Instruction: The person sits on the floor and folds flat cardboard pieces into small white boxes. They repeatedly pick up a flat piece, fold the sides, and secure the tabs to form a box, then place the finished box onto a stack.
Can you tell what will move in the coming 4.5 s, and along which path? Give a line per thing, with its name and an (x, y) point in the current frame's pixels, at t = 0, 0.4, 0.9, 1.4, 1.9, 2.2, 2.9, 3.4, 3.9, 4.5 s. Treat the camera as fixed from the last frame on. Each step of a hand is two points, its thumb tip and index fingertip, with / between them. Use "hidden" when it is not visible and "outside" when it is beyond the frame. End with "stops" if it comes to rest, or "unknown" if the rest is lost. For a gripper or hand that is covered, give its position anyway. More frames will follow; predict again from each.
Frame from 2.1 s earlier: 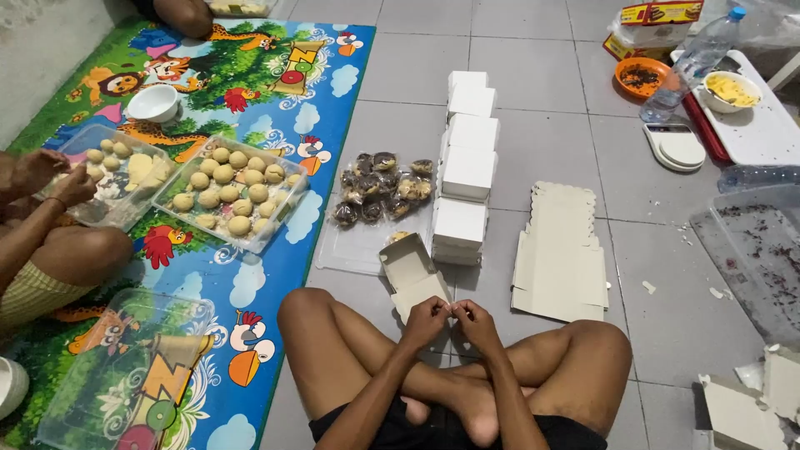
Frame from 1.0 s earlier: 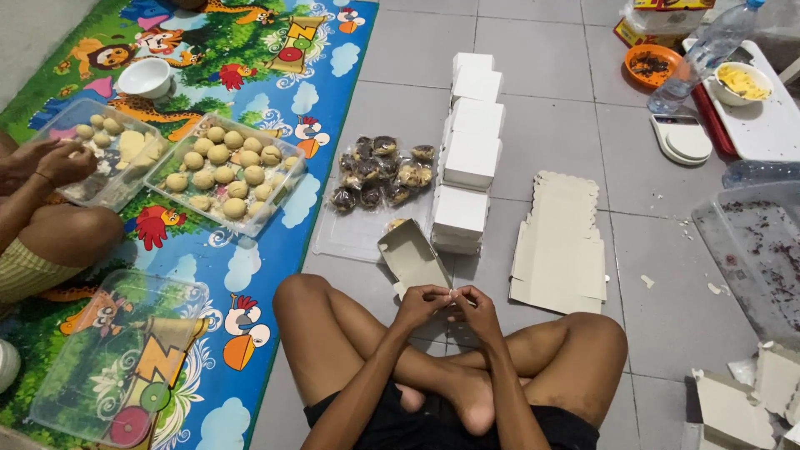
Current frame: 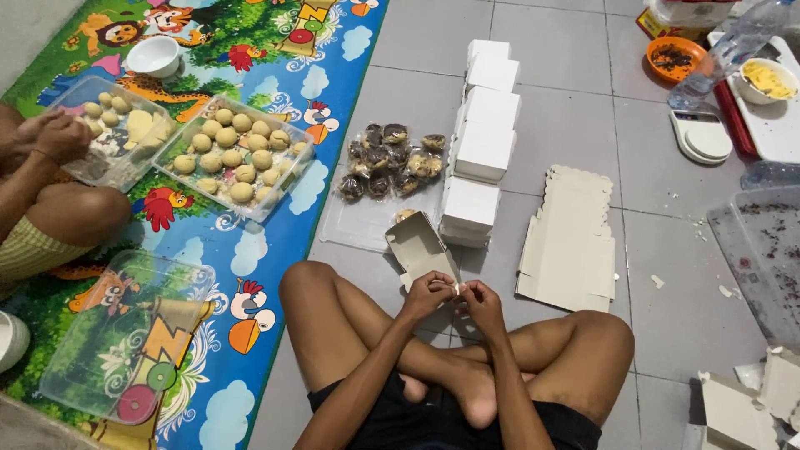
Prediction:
white cardboard box: (422, 255) (420, 254) (423, 251) (422, 253) (420, 254) (434, 295) (448, 279) stops
wrapped chocolate pastry: (376, 159) (376, 159) (376, 159) (376, 159) (376, 159) (376, 159) (376, 159) (376, 159) (373, 156) (454, 290)
left hand: (455, 291)/(453, 281) (455, 289)/(455, 282) (458, 292)/(456, 284) (457, 289)/(455, 281) (455, 289)/(444, 281) (457, 270)/(458, 266) (433, 241)/(422, 223) (417, 178)/(415, 153) (393, 169)/(388, 142) (455, 301)/(467, 271)
right hand: (459, 286)/(458, 292) (461, 285)/(463, 292) (463, 286)/(469, 294) (458, 287)/(463, 290) (455, 291)/(456, 293) (460, 311)/(477, 269) (463, 273)/(463, 268) (465, 264)/(468, 261) (458, 267)/(463, 271) (462, 274)/(467, 274)

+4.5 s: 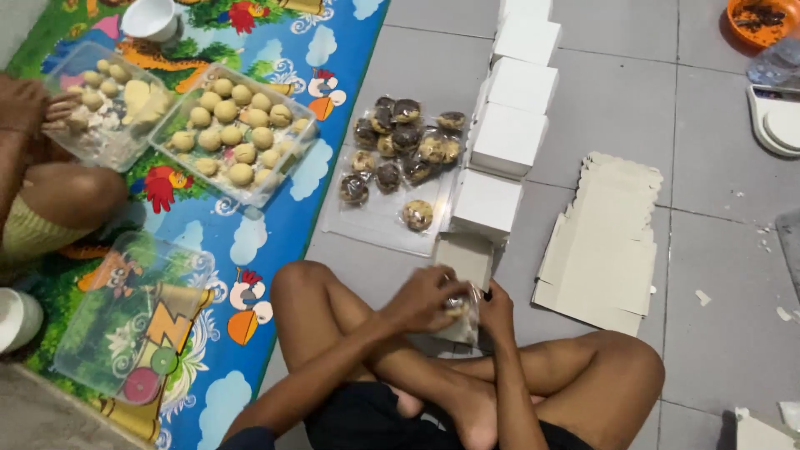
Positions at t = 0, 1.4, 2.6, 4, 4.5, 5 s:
left hand: (456, 317)/(472, 286) (429, 274)/(440, 264) (446, 302)/(433, 283) (449, 301)/(427, 279) (454, 295)/(435, 281) (453, 293)/(430, 279)
right hand: (469, 281)/(475, 278) (511, 279)/(492, 279) (482, 283)/(493, 283) (476, 283)/(493, 283) (469, 288)/(494, 288) (463, 282)/(490, 282)

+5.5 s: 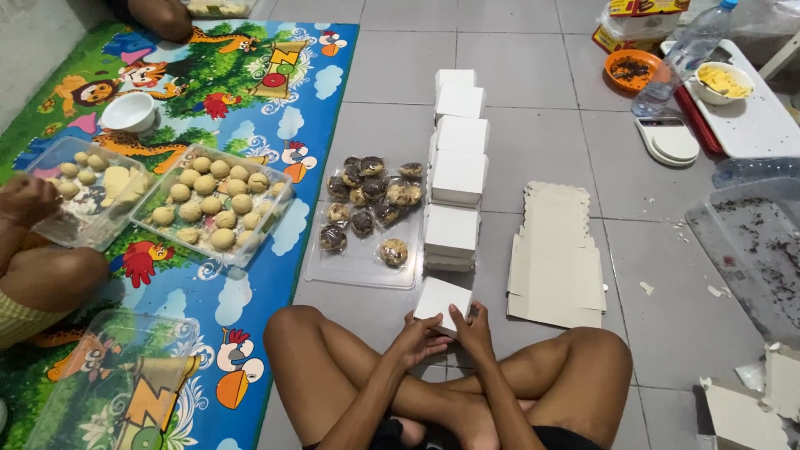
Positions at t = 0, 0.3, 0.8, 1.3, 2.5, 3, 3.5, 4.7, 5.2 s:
white cardboard box: (441, 306) (443, 304) (445, 303) (447, 310) (456, 219) (459, 198) (459, 180) (458, 170) (458, 170)
left hand: (443, 316)/(424, 310) (438, 317)/(417, 310) (440, 319)/(409, 302) (432, 319)/(424, 304) (440, 254)/(426, 233) (432, 260)/(426, 248) (447, 266)/(451, 231) (449, 277)/(455, 240) (412, 302)/(397, 268)
right hand: (452, 306)/(470, 302) (450, 305)/(471, 304) (450, 304)/(484, 297) (444, 306)/(465, 291) (461, 241)/(452, 226) (461, 217)/(455, 207) (462, 200)/(455, 189) (533, 268)/(547, 244) (544, 302)/(602, 282)

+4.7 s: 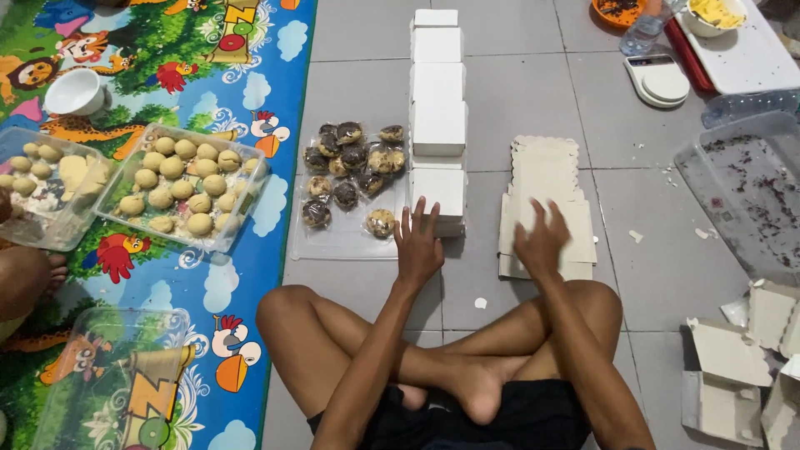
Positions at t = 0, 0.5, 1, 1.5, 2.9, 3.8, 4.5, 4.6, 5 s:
white cardboard box blank: (546, 210) (546, 210) (544, 217) (548, 244) (415, 282) (389, 285) (388, 296) (387, 296) (395, 297)
left hand: (435, 243)/(438, 205) (399, 272)/(380, 238) (410, 276)/(400, 249) (442, 284)/(440, 266) (388, 280)/(382, 281) (443, 352)/(448, 325) (438, 341)/(442, 315) (439, 342)/(439, 316) (416, 349)/(434, 325)
right hand: (519, 226)/(533, 200) (532, 259)/(589, 234) (566, 248)/(573, 242) (585, 267)/(581, 268) (442, 305)/(446, 304) (443, 303)/(444, 301) (446, 295)/(454, 312) (444, 299)/(454, 320) (449, 301)/(461, 327)

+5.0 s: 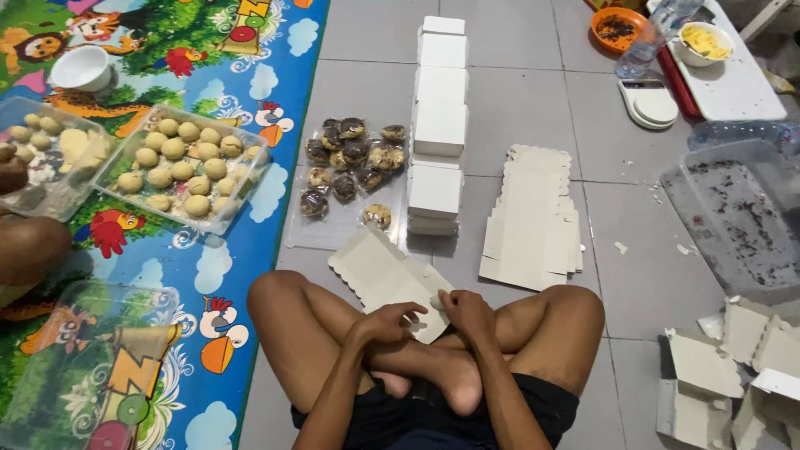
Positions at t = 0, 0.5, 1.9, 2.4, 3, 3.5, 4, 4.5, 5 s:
white cardboard box blank: (390, 281) (389, 278) (384, 273) (399, 258) stops
left hand: (407, 334)/(425, 313) (426, 321)/(420, 321) (405, 310)/(413, 289) (396, 296)/(404, 278) (436, 303)/(424, 302) (426, 301)/(419, 308) (419, 299)/(413, 308) (422, 294)/(419, 302) (426, 291)/(422, 298)
right hand: (442, 290)/(452, 316) (444, 289)/(451, 313) (432, 299)/(434, 292) (443, 294)/(449, 305) (436, 294)/(437, 298) (431, 294)/(431, 291) (431, 297)/(433, 300) stops

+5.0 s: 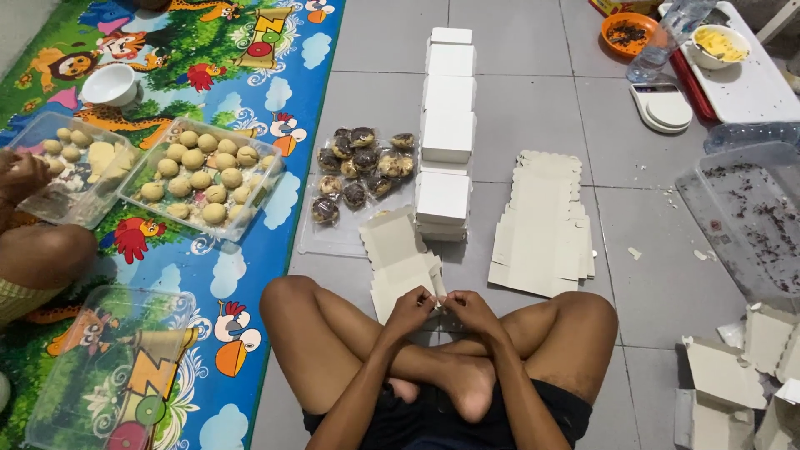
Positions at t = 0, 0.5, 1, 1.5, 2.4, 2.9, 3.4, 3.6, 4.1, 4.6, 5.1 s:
white cardboard box blank: (402, 262) (402, 262) (402, 263) (401, 265) (397, 287) (401, 285) (404, 282) (406, 283) stops
left hand: (434, 297)/(431, 305) (435, 303)/(434, 296) (435, 309)/(436, 302) (437, 307)/(441, 297) (434, 287)/(435, 277) (442, 293)/(443, 291) (439, 292)/(444, 286) (443, 294)/(447, 288) (437, 287)/(438, 284) (439, 289)/(442, 287) (438, 290)/(441, 290)
right hand: (440, 299)/(441, 307) (443, 302)/(444, 307) (438, 306)/(442, 310) (440, 304)/(449, 307) (436, 311)/(449, 295) (443, 306)/(450, 299) (448, 294)/(449, 295) (449, 294)/(451, 294) (446, 292)/(448, 294) (446, 292)/(450, 292) (452, 291)/(453, 289)

